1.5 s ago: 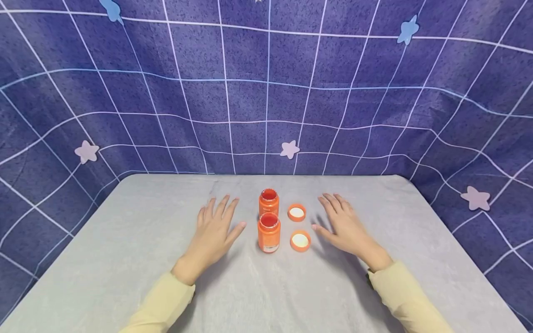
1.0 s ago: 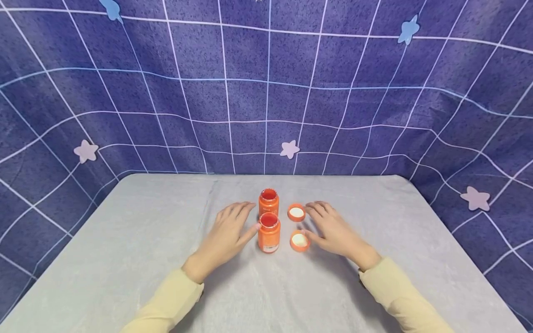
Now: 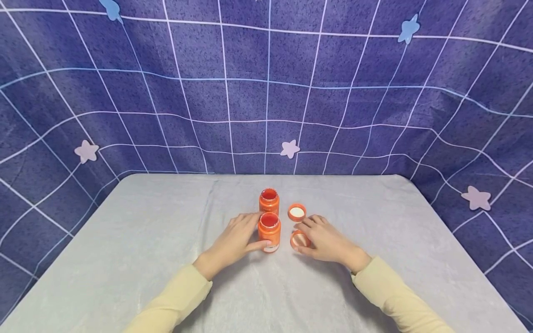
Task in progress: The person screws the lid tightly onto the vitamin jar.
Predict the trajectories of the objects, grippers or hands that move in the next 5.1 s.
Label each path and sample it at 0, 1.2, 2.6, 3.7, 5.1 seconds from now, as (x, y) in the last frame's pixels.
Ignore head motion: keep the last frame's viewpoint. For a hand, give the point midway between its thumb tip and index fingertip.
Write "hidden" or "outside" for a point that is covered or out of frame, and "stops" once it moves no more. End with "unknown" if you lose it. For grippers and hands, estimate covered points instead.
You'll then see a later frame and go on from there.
orange jar lid: (300, 240) (299, 238) (294, 214) (288, 213) (272, 216)
right hand: (288, 238) (292, 237) (287, 214) (281, 215) (266, 216)

